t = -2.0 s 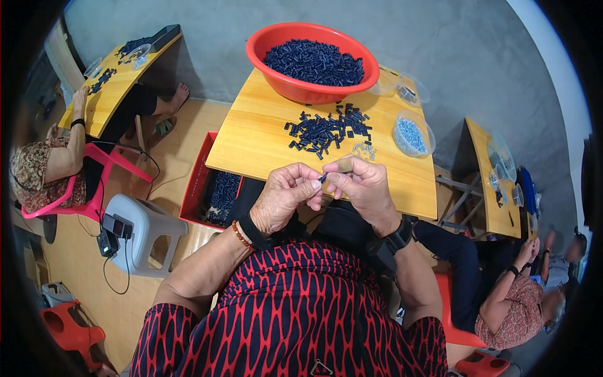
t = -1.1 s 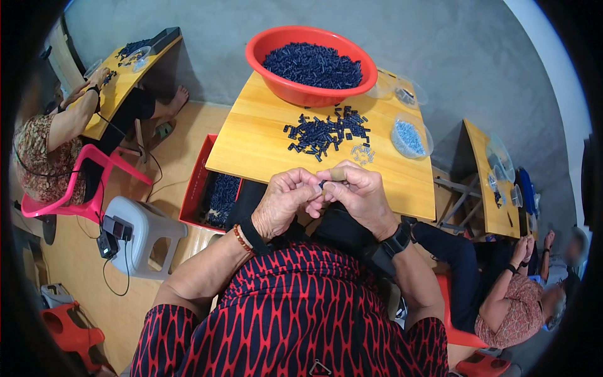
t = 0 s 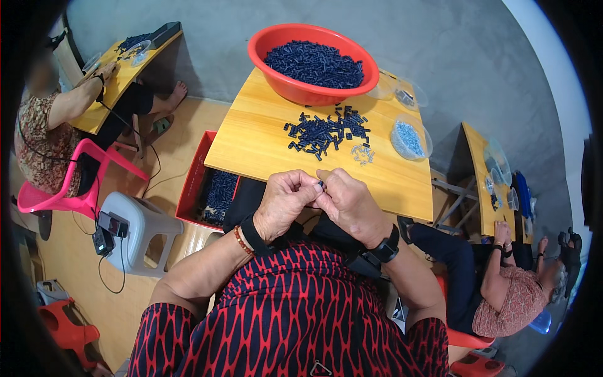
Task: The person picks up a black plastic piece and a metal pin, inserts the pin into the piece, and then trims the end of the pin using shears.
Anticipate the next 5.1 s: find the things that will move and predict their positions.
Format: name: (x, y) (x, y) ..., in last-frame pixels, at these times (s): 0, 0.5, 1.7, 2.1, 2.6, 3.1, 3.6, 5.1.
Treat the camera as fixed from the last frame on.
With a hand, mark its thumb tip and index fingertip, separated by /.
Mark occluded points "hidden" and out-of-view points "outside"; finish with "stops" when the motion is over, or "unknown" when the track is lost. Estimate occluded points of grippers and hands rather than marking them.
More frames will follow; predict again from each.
left hand: (318, 187)/(321, 190) (320, 187)/(320, 189) (322, 187)/(325, 189) (322, 190)/(325, 190) (322, 188)/(331, 186) (328, 195)/(333, 194) (323, 190)/(327, 190) (320, 190)/(323, 197)
right hand: (319, 197)/(321, 179) (324, 194)/(324, 179) (333, 175)/(330, 174) (332, 178)/(330, 176) (334, 179)/(331, 179) (336, 187)/(333, 187) (334, 189)/(330, 178) (321, 203)/(322, 189)

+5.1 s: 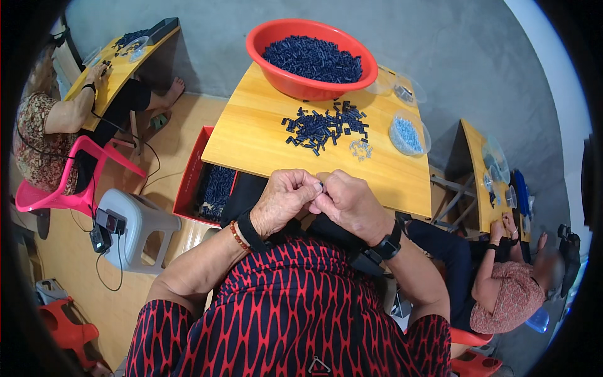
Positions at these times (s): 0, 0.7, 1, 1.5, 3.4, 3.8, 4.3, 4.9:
small black plastic piece: (322, 186) (320, 182) (324, 182) (318, 178) (300, 166) (305, 168) (313, 171) (313, 171)
left hand: (318, 186)/(321, 193) (316, 182)/(322, 185) (322, 184)/(327, 187) (313, 178)/(319, 179) (294, 165)/(297, 166) (289, 164)/(293, 161) (309, 173)/(314, 168) (308, 175)/(315, 169)
right hand: (319, 199)/(320, 184) (318, 203)/(319, 182) (330, 181)/(325, 173) (339, 176)/(334, 171) (398, 175)/(405, 168) (476, 217)/(479, 218) (477, 260)/(476, 267) (481, 252)/(480, 255)

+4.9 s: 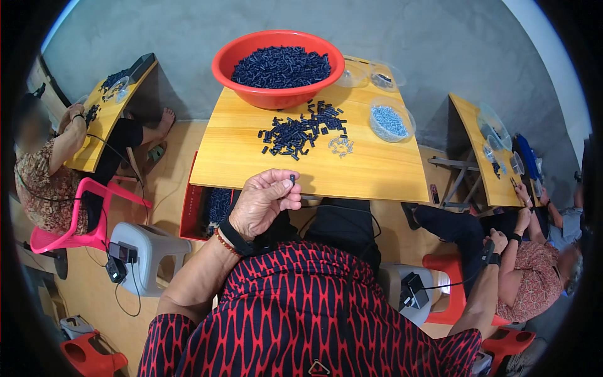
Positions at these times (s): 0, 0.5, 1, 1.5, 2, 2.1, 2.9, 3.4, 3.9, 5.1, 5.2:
small black plastic piece: (292, 178) (300, 178) (279, 175) (281, 173) (287, 178) (284, 177) (290, 181) (292, 182) (291, 183) (280, 175) (281, 174)
small black shears: (514, 183) (508, 199) (500, 218) (515, 202) (340, 183) (318, 193) (318, 191) (316, 190) (314, 191) (309, 187) (309, 187)
left hand: (287, 182)/(294, 176) (289, 184)/(294, 175) (274, 177)/(279, 173) (276, 178)/(281, 172) (281, 182)/(286, 176) (279, 180)/(285, 175) (286, 184)/(290, 179) (288, 185)/(291, 180) (288, 187)/(290, 182) (272, 179)/(279, 173) (273, 179)/(280, 172)
right hand: (494, 227)/(494, 231) (491, 222)/(491, 220) (497, 220)/(509, 218) (515, 204)/(515, 201) (346, 189)/(339, 190) (316, 199)/(315, 196) (316, 196)/(329, 199) (318, 195)/(322, 193) (313, 199)/(318, 200) (304, 193)/(318, 193) (305, 193)/(319, 193)

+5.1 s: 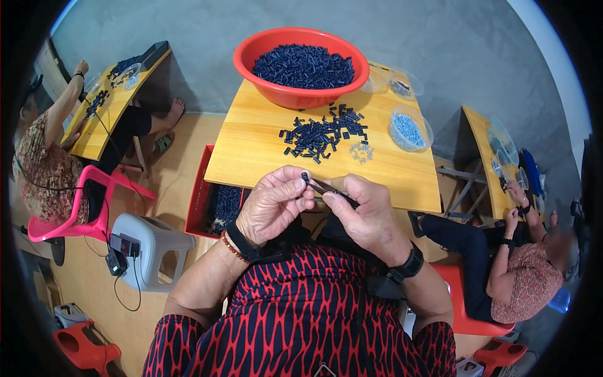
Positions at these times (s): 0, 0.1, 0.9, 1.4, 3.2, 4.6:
left hand: (297, 180)/(305, 174) (298, 180)/(305, 173) (306, 184)/(308, 176) (298, 175)/(305, 175) (308, 181)/(306, 176) (310, 184)/(312, 184)
right hand: (330, 197)/(344, 198) (331, 197)/(345, 197) (328, 194)/(321, 191) (333, 194)/(331, 183) (339, 189)/(334, 182) (338, 193)/(330, 189)

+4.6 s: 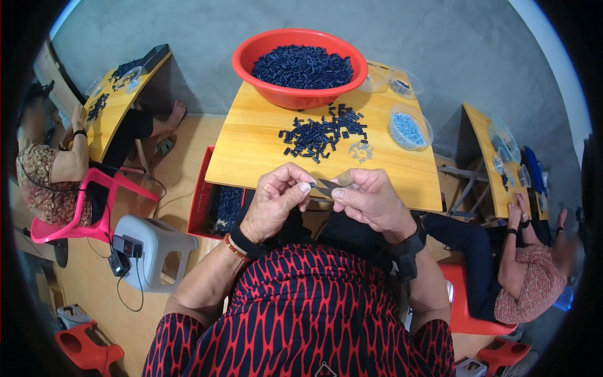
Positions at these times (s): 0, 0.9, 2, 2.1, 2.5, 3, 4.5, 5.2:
small black plastic piece: (312, 185) (311, 172) (310, 167) (309, 165) (306, 166) (298, 164) (311, 177) (319, 180)
small black shears: (331, 189) (327, 186) (356, 170) (345, 177) (323, 184) (330, 194) (425, 175) (422, 177)
left hand: (309, 185)/(310, 184) (303, 174)/(308, 175) (304, 168)/(307, 167) (303, 167)/(307, 166) (301, 168)/(305, 166) (293, 166)/(296, 163) (307, 179)/(308, 175) (314, 183)/(316, 179)
right hand: (337, 193)/(329, 189) (328, 182)/(322, 183) (359, 166)/(353, 167) (350, 172)/(343, 172) (331, 180)/(323, 180) (335, 189)/(328, 187) (426, 182)/(428, 172) (322, 193)/(325, 192)

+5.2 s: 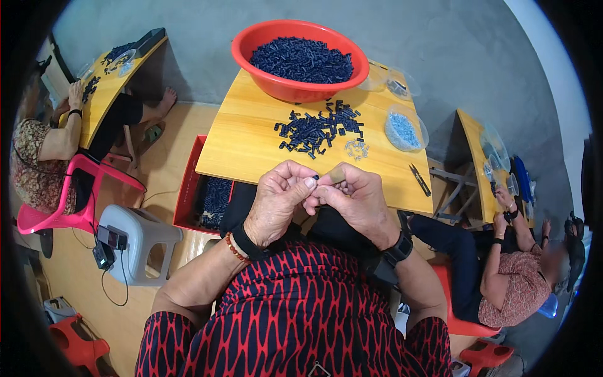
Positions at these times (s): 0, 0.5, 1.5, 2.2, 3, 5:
small black plastic piece: (316, 177) (316, 179) (321, 184) (318, 185) (321, 192) (304, 171)
left hand: (310, 180)/(312, 175) (310, 180)/(313, 178) (315, 188)/(317, 183) (315, 189)/(314, 184) (318, 194)/(318, 190) (296, 171)/(302, 173)
right hand: (319, 191)/(321, 190) (330, 186)/(329, 183) (334, 185)/(338, 180) (335, 190)/(333, 183) (334, 201)/(330, 193) (333, 166)/(330, 158)

